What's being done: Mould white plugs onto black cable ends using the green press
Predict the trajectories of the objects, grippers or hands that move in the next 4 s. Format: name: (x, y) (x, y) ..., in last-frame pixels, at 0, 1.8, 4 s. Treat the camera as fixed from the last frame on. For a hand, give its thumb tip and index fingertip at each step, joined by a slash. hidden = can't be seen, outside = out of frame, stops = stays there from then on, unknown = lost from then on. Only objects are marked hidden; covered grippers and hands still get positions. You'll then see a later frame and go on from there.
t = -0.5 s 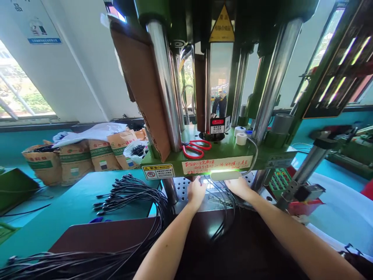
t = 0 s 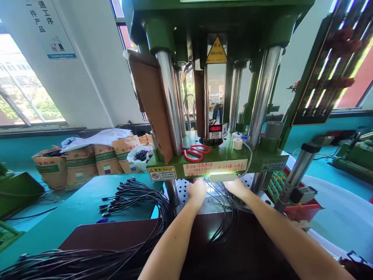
bunch of black cables: (225, 208) (223, 206) (228, 222)
right hand: (221, 177)/(221, 177) (214, 185)/(214, 182) unknown

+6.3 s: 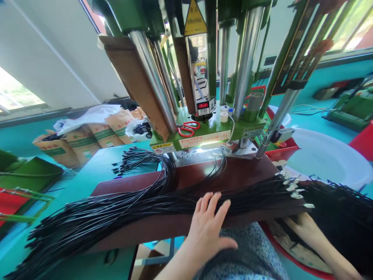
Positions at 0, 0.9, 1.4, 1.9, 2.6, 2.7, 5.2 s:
bunch of black cables with white connectors: hidden (234, 193) (276, 197) (303, 186) (319, 201) (299, 210) (252, 205)
left hand: (234, 250)/(227, 204) (223, 180)/(223, 177) (247, 238)/(245, 237) (304, 190)/(299, 193) (313, 200)/(312, 204) (299, 208)/(297, 207) (268, 201)/(264, 203)
right hand: (285, 214)/(284, 209) (260, 207)/(249, 199) (276, 177)/(262, 177) (315, 174)/(289, 163) (317, 186)/(292, 181) (298, 203)/(280, 203) (270, 192)/(259, 183)

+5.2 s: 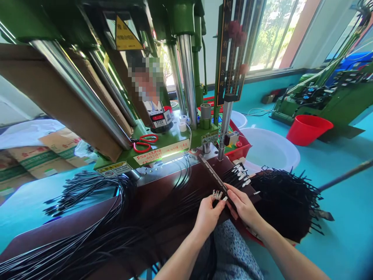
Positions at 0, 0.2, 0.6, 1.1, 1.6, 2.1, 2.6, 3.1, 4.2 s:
bunch of black cables with white connectors: (214, 207) (215, 207) (199, 199) (214, 204) (210, 201) (214, 203) (213, 202) stops
long metal jig bar: (214, 174) (214, 174) (218, 173) (213, 176) (212, 175) (213, 177) (211, 177) (212, 180) (209, 183)
left hand: (226, 199)/(225, 202) (226, 200)/(224, 205) (207, 185)/(208, 190) (222, 194)/(218, 200) (212, 186)/(211, 192) (214, 189)/(215, 198) (214, 189)/(215, 196) unknown

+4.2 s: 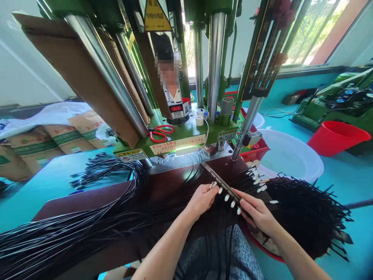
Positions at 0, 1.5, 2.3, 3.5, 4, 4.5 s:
bunch of black cables with white connectors: (223, 204) (221, 190) stops
long metal jig bar: (223, 183) (228, 178) (231, 183) stops
left hand: (221, 185)/(212, 197) (208, 176)/(207, 172) (195, 153)/(198, 151) (198, 152)/(198, 152) stops
right hand: (240, 201)/(230, 191) (236, 187)/(232, 182) (228, 167)/(225, 169) stops

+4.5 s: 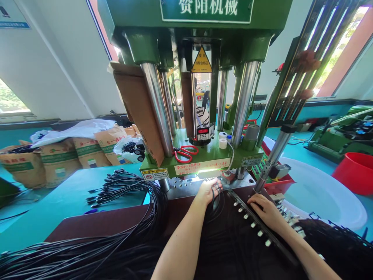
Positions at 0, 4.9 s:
right hand: (252, 202)/(248, 205) (245, 193)/(241, 188)

